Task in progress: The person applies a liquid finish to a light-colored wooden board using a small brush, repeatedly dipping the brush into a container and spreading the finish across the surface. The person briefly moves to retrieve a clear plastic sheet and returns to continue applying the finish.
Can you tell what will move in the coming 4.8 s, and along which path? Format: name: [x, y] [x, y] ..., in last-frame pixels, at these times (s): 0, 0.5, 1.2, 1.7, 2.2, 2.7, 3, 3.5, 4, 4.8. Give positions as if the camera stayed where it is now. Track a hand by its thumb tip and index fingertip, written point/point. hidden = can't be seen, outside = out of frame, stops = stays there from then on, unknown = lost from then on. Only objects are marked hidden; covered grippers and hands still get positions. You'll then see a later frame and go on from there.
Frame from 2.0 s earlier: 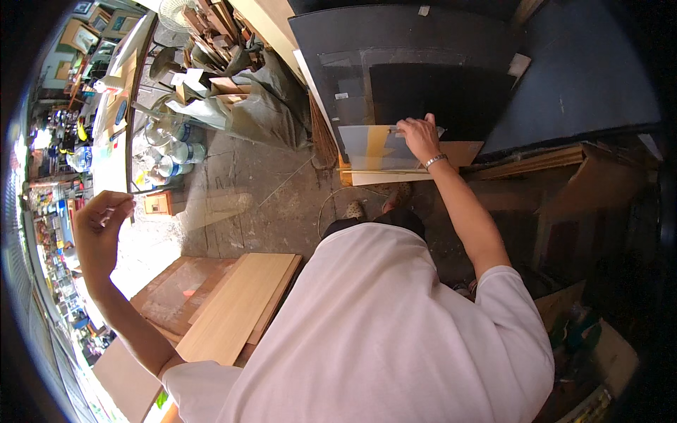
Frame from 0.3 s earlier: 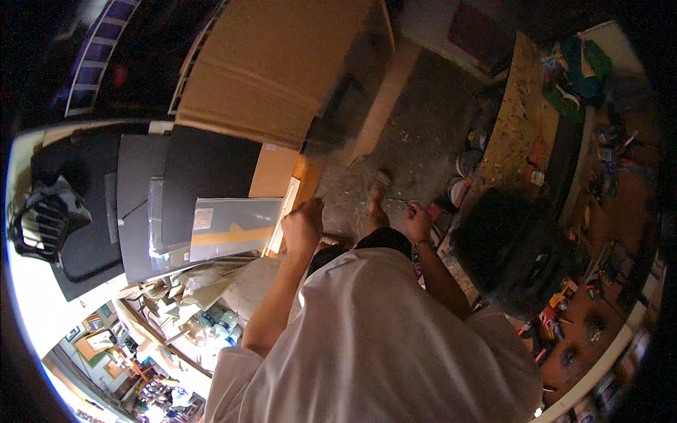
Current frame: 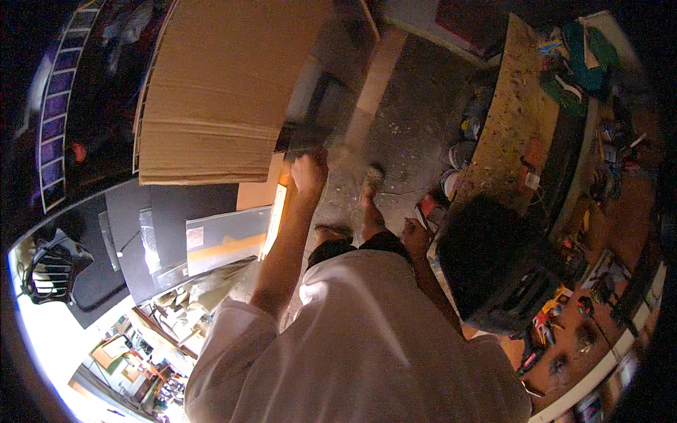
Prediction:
pen-like brass-tipped tool: [421, 218] hidden hidden hidden hidden [336, 240] [316, 242] [244, 193] [219, 228] [202, 232]
grey sheet with yellow tape: [226, 239] [226, 239] [226, 239] [226, 239] [226, 239] [226, 237] [228, 234] [254, 257] [263, 258] [261, 254]
short clear glass pane: [323, 122] [322, 101] [312, 97] hidden hidden hidden hidden hidden hidden hidden
left hand: [323, 153]/[318, 156] [317, 111]/[311, 115] [305, 102]/[302, 104] [324, 117]/[312, 110] [299, 242]/[295, 232] [209, 242]/[191, 239] [206, 241]/[193, 235] [242, 268]/[237, 264] [259, 275]/[256, 266] [250, 268]/[249, 262]
right hand: [405, 222]/[407, 221] [412, 234]/[411, 235] [413, 248]/[414, 250] [413, 243]/[414, 246] [384, 209]/[391, 208] [328, 242]/[333, 237] [309, 244]/[311, 239] [244, 197]/[240, 193] [215, 226]/[206, 223] [203, 230]/[196, 229]

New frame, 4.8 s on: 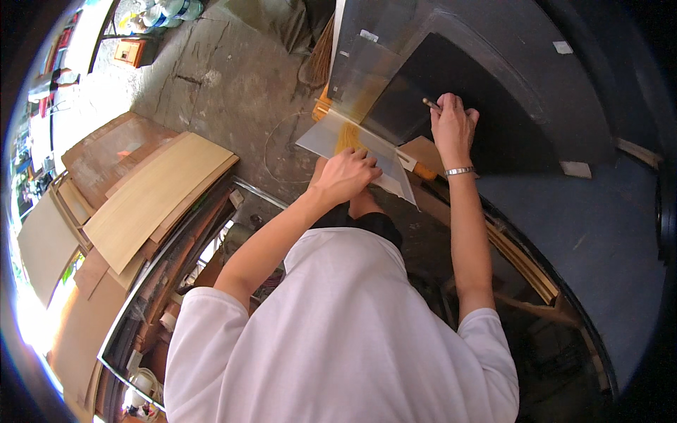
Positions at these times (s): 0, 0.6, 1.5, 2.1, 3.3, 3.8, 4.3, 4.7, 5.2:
pen-like brass-tipped tool: [432, 105] [418, 111] [423, 99] [341, 251] hidden hidden [401, 210] [449, 135] [423, 130]
grey sheet with yellow tape: [358, 154] [357, 152] [297, 189] [291, 211] [413, 234] [427, 211] hidden hidden hidden
left hand: [365, 176]/[371, 173] [363, 177]/[371, 172] [278, 225]/[288, 206] [282, 240]/[292, 231] [348, 149]/[353, 137] [353, 145]/[364, 132] [359, 148]/[366, 133] [347, 61]/[353, 40] [385, 27]/outside
right hand: [433, 108]/[442, 100] [420, 117]/[422, 115] [431, 99]/[432, 89] [329, 253]/[337, 231] [417, 256]/[420, 257] [439, 226]/[436, 227] [403, 202]/[401, 197] [453, 120]/[458, 111] [427, 113]/[431, 104]

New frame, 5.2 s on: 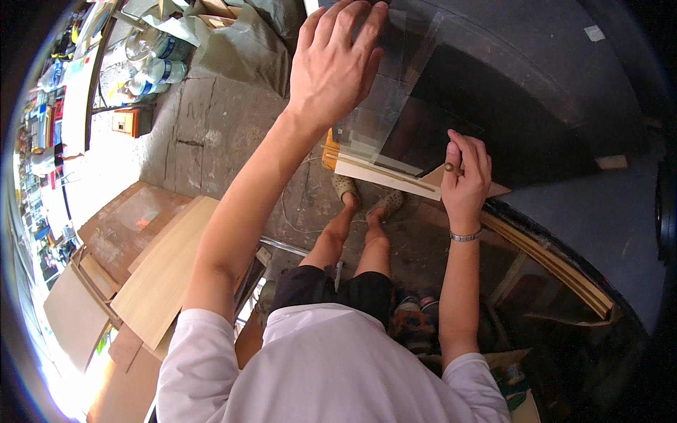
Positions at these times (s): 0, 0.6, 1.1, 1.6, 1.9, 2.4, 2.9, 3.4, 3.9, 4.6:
pen-like brass-tipped tool: [450, 167] [452, 166] [438, 154] [441, 138] [440, 132] [437, 131] [440, 130] [446, 122] [451, 107] [217, 65]
long clear glass strip: [370, 90] [362, 91] [359, 91] [358, 89] [356, 89] [347, 87] [315, 89] [247, 77] [147, 163] [151, 228]
wide clear glass pane: hidden hidden hidden [432, 126] [429, 123] [424, 122] [424, 124] [418, 110] [396, 130] [200, 154]
left hand: [377, 53]/outside [374, 33]/[381, 1] [373, 22]/[380, 9] [358, 18]/[363, 8] [347, 16]/[352, 7] [304, 28]/[312, 19] [270, 11]/[277, 6] [158, 17]/[169, 3] [58, 170]/[58, 162] [130, 249]/[127, 249]
right hand: [450, 145]/[452, 133] [451, 146]/[453, 134] [438, 140]/[452, 117] [446, 129]/[454, 115] [450, 130]/[452, 123] [445, 134]/[447, 129] [448, 133]/[449, 136] [450, 129]/[453, 125] [458, 122]/[464, 113] [224, 74]/[226, 60]

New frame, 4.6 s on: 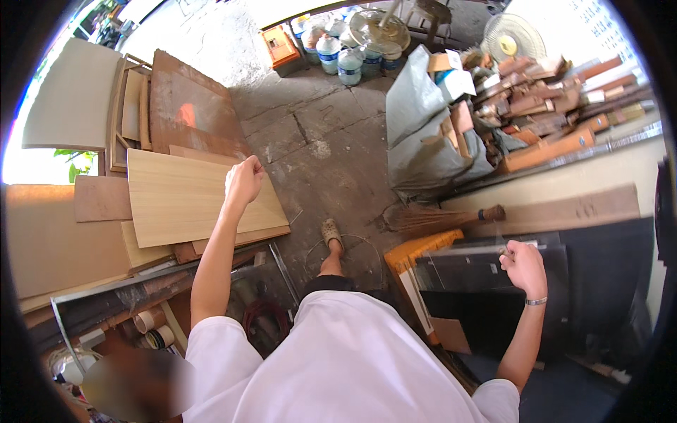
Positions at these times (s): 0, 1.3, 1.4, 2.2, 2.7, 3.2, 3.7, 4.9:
pen-like brass-tipped tool: [505, 252] outside outside outside outside outside outside [297, 2]
long clear glass strip: [264, 169] [201, 35] [200, 34] [248, 17] [277, 9] [283, 20] [286, 17] [288, 4]
wide clear glass pane: [471, 264] outside outside outside outside outside outside hidden
left hand: [259, 173]/[256, 169] [166, 44]/[167, 45] [170, 42]/[170, 43] [237, 26]/[237, 28] [260, 36]/[261, 35] [281, 48]/[280, 53] [292, 45]/[291, 49] [301, 25]/[302, 28]
right hand: [503, 258]/[511, 260] outside outside outside outside outside outside [294, 7]/[293, 9]

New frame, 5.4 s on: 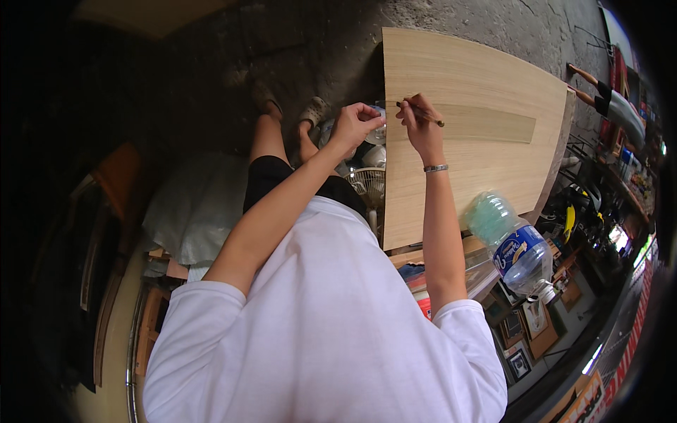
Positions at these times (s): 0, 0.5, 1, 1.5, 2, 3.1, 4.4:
pen-like brass-tipped tool: [421, 113] [411, 108] [433, 140] [428, 124] [415, 115] [420, 124] [434, 135]
left hand: [382, 119]/[379, 116] [381, 120]/[378, 118] [369, 126]/[367, 124] [373, 124]/[369, 122] [381, 122]/[374, 119] [376, 130]/[371, 126] [357, 130]/[355, 126]
right hand: [402, 104]/[406, 107] [395, 102]/[401, 104] [419, 127]/[417, 128] [413, 111]/[413, 110] [397, 108]/[403, 109] [405, 114]/[405, 114] [423, 122]/[420, 120]

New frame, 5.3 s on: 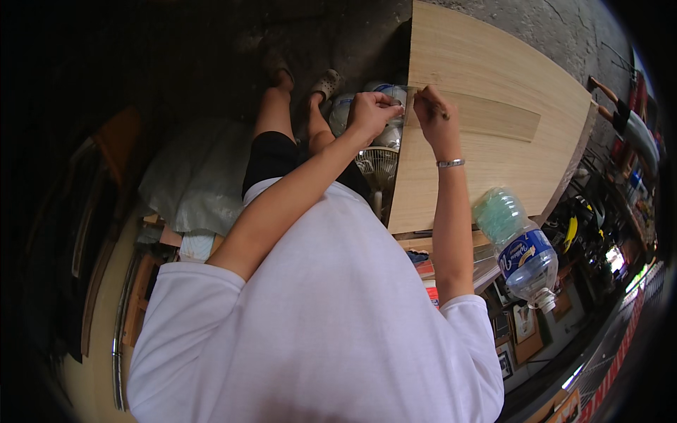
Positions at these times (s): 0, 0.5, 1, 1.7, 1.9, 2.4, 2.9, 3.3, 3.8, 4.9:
pen-like brass-tipped tool: [437, 107] [468, 125] [541, 144] [543, 146] [542, 159] [476, 230] [489, 294] [504, 288] [525, 145] [542, 143]
small clear glass offcut: [387, 100] [388, 104] [391, 102] [392, 104] [390, 108] [474, 208] [510, 278] [525, 279] hidden hidden
left hand: [401, 110]/[396, 106] [387, 112]/[383, 105] [393, 112]/[388, 108] [395, 113]/[390, 108] [395, 114]/[389, 107] [488, 205]/[486, 196] [497, 228]/[490, 213] [449, 181]/[440, 172] [374, 105]/[368, 98] [385, 111]/[379, 102]
right hand: [417, 100]/[421, 101] [465, 108]/[462, 106] [545, 134]/[542, 137] [545, 134]/[543, 137] [548, 146]/[540, 144] [476, 210]/[469, 205] [506, 283]/[504, 277] [524, 285]/[522, 274] [525, 141]/[516, 141] [542, 133]/[533, 133]

